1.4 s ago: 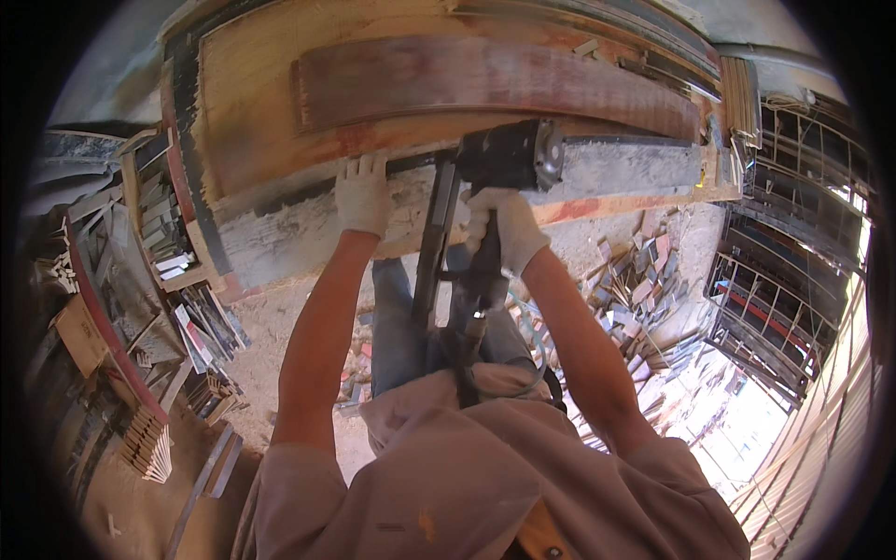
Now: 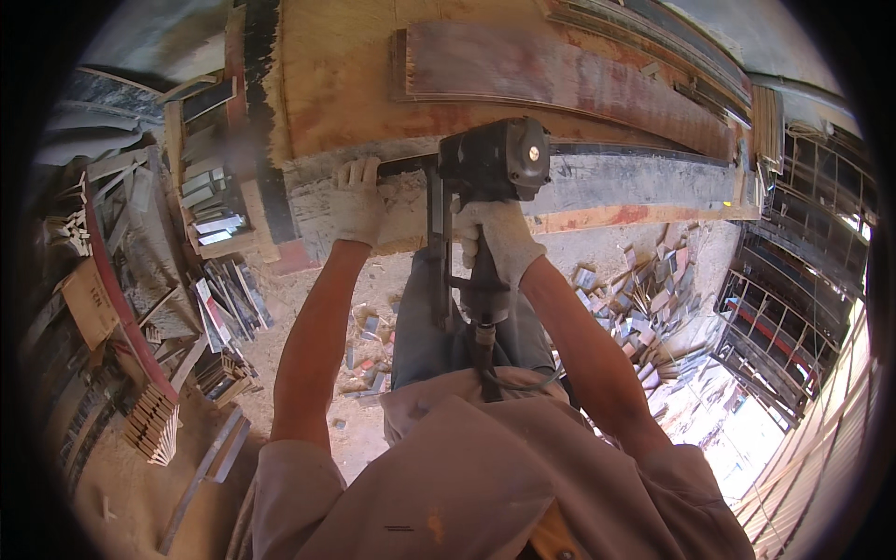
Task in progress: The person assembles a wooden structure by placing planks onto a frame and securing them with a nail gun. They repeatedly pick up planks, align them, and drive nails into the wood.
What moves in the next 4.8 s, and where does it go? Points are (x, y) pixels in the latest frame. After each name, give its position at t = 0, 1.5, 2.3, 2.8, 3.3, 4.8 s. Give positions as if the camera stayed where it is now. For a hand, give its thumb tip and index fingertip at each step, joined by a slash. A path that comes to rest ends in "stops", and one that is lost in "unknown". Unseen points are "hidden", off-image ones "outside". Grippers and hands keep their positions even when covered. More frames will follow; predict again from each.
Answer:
black pneumatic nail gun: (484, 196) (449, 200) (691, 286) (728, 234) (697, 158) hidden
mottled grey plank with black edging: (560, 182) (560, 182) (653, 180) (665, 157) (707, 252) hidden
left hand: (380, 184)/(378, 158) (341, 177)/(340, 171) (565, 162)/(568, 134) (562, 167)/(577, 143) (605, 325)/(645, 289) (94, 182)/(80, 175)
right hand: (462, 211)/(459, 210) (450, 243)/(454, 249) (664, 294)/(662, 293) (704, 238)/(704, 237) (673, 155)/(690, 154) unknown

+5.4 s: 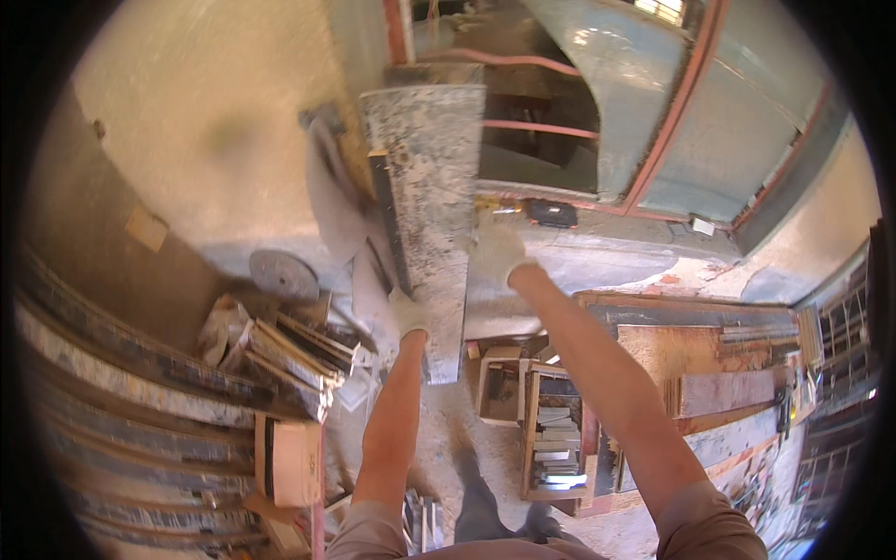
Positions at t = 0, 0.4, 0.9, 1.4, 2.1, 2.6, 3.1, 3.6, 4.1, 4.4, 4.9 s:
black pneumatic nail gun: (784, 406) (784, 406) (784, 406) (784, 406) (784, 406) (795, 382) (790, 379) (798, 378) stops
mottled grey plank with black edging: (431, 245) (418, 254) (413, 285) stops
thin black wooden strip: hidden hidden hidden hidden hidden (708, 329) (708, 329) (708, 329) (726, 330) (755, 350) (737, 414)
left hand: (413, 288)/(396, 286) (399, 274)/(383, 278) (626, 464)/(619, 441) (707, 444)/(703, 420) (722, 437)/(717, 420) (747, 431)/(737, 426) (746, 432)/(744, 420) (744, 438)/(738, 428) (746, 440)/(739, 431) (754, 427)/(751, 416) (758, 413)/(759, 403)
right hand: (456, 237)/(473, 221) (592, 499)/(594, 500) outside outside (763, 412)/(768, 406) (786, 398)/(787, 393) (782, 391)/(787, 385) (778, 341)/(777, 336) (769, 330)/(767, 327) (786, 349)/(787, 344) (783, 406)/(783, 396)

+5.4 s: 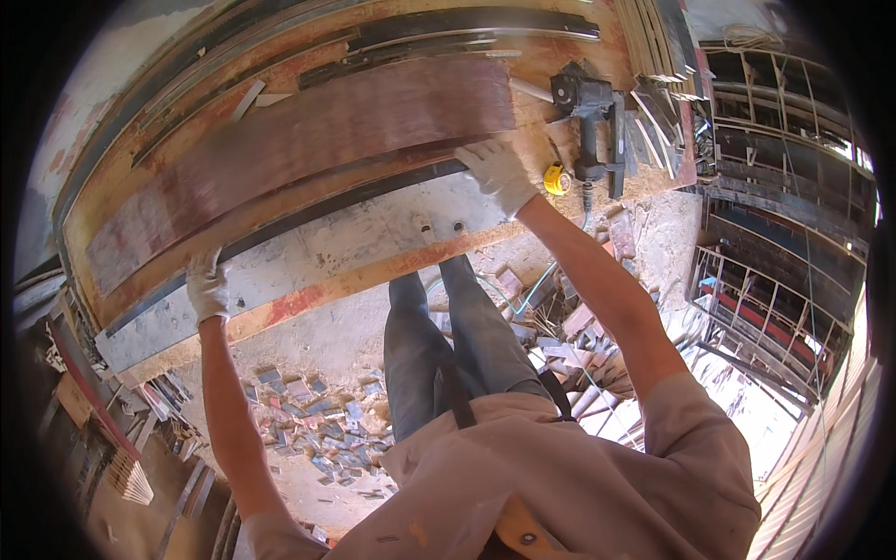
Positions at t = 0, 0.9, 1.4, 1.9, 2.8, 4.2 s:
black pneumatic nail gun: (591, 120) (591, 120) (591, 120) (591, 120) (591, 120) (546, 186)
thin black wooden strip: (280, 224) (292, 218) (292, 218) (299, 216) (289, 222) (274, 232)
yellow tape measure: (556, 179) (544, 206) (557, 236) (587, 154) (572, 159) hidden
left hand: (221, 265)/(214, 244) (365, 247)/(364, 225) (489, 244)/(484, 254) (385, 199)/(380, 175) (385, 194)/(381, 175) (405, 195)/(392, 180)
right hand: (465, 177)/(455, 152) (536, 225)/(540, 174) (544, 254)/(528, 234) (580, 153)/(584, 160) (549, 159)/(560, 152) (541, 185)/(556, 193)

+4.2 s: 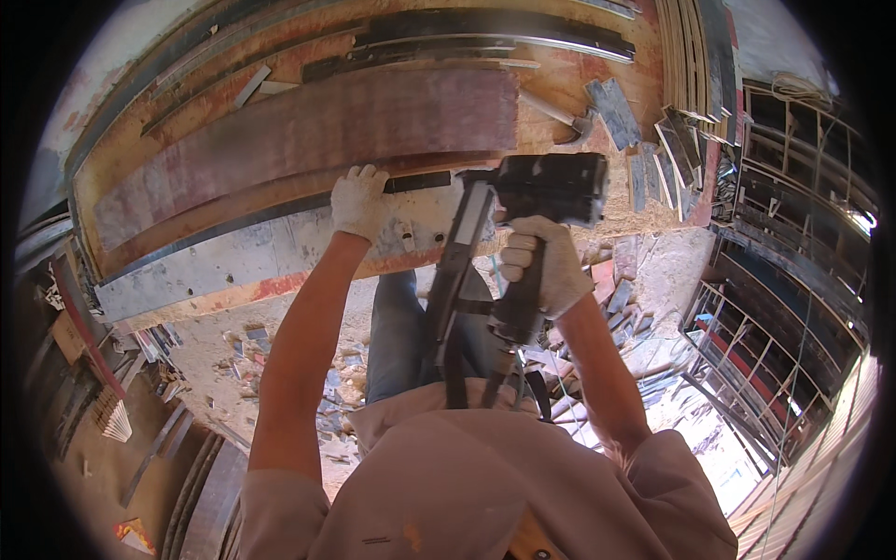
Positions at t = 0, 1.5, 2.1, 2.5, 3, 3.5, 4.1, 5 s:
black pneumatic nail gun: (525, 224) (393, 231) (345, 249) (280, 261) (224, 273) (233, 284) (171, 297) (126, 321)
thin black wooden strip: (266, 214) (276, 197) stops
left hand: (394, 197)/(383, 181) (289, 209)/(292, 197) (234, 226)/(231, 208) (214, 236)/(210, 219) (216, 233)/(213, 219) (155, 260)/(150, 243) (152, 262)/(146, 241) (130, 276)/(124, 263)
right hand: (522, 219)/(536, 231) (389, 230)/(387, 229) (346, 238)/(346, 236) (289, 258)/(287, 252) (235, 271)/(235, 267) (241, 273)/(245, 270) (185, 295)/(187, 289) (140, 317)/(142, 308)

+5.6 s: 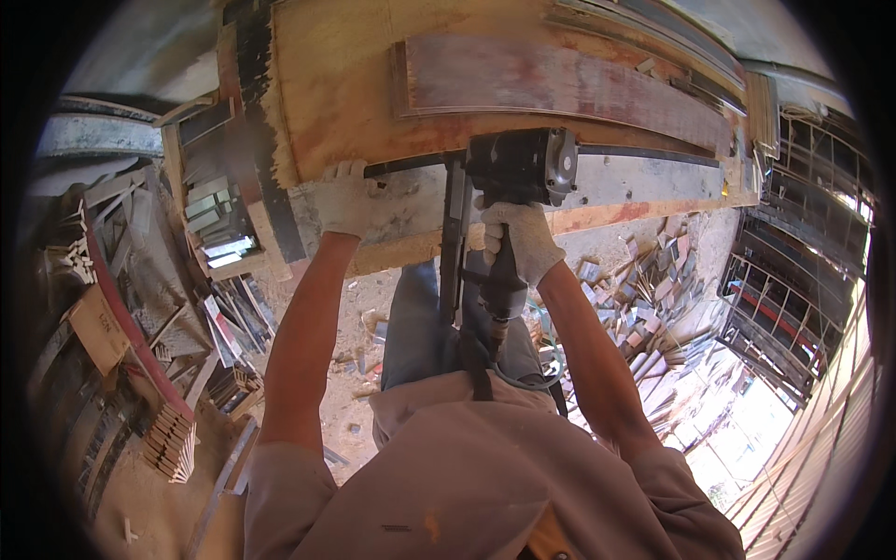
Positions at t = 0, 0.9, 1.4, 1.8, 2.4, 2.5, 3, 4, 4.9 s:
black pneumatic nail gun: (504, 203) (463, 198) (610, 306) (629, 297) (625, 207) (645, 207) (671, 174) stops
pale grey plank with holes: (574, 182) (574, 182) (574, 182) (573, 174) (631, 192) (612, 216) (544, 277) (163, 280) hidden
thin black wooden strip: (455, 157) (455, 157) (455, 157) (548, 140) hidden hidden hidden hidden hidden
left hand: (372, 185)/(361, 166) (349, 192)/(338, 169) (426, 176)/(416, 148) (522, 160)/(517, 135) (640, 226)/(668, 205) (653, 255)/(680, 231) (632, 331)/(662, 311) (160, 402)/(105, 398) unknown
right hand: (484, 214)/(479, 210) (441, 229)/(440, 236) (618, 323)/(620, 318) (648, 303)/(646, 303) (648, 213)/(653, 201) (641, 198)/(646, 186) (647, 171)/(649, 162) unknown

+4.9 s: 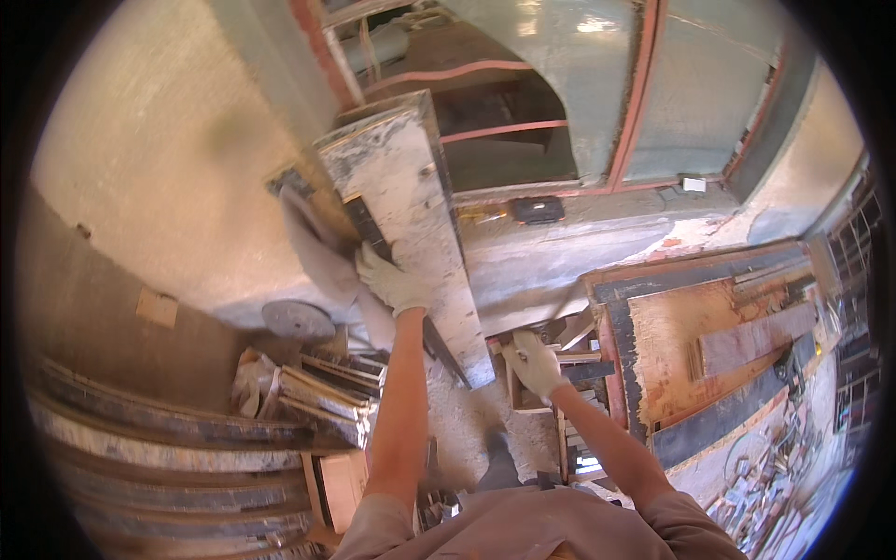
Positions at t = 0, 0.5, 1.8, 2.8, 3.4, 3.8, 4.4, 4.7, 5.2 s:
black pneumatic nail gun: (787, 367) (787, 367) (771, 379) (818, 349) (828, 338) stops
pale grey plank with holes: (420, 259) (457, 296) stops
thin black wooden strip: (406, 301) (457, 342) hidden hidden hidden hidden hidden hidden hidden
thin speckled grey wooden strip: hidden hidden (773, 269) (773, 269) (773, 269) (780, 275) (797, 363) (771, 376) (756, 381)
left hand: (406, 242)/(365, 244) (451, 228)/(408, 227) (701, 425)/(691, 401) (792, 362)/(789, 351) (796, 356)/(792, 354) (798, 353)/(793, 350) (810, 370)/(809, 358) (780, 375)/(784, 360) (746, 394)/(748, 380)
right hand: (504, 351)/(516, 335) (643, 511)/(634, 519) (779, 394)/(785, 384) (817, 360)/(819, 360) (795, 271)/(794, 265) (801, 274)/(801, 270) (814, 358)/(813, 351) (799, 367)/(797, 361) (802, 357)/(801, 347)

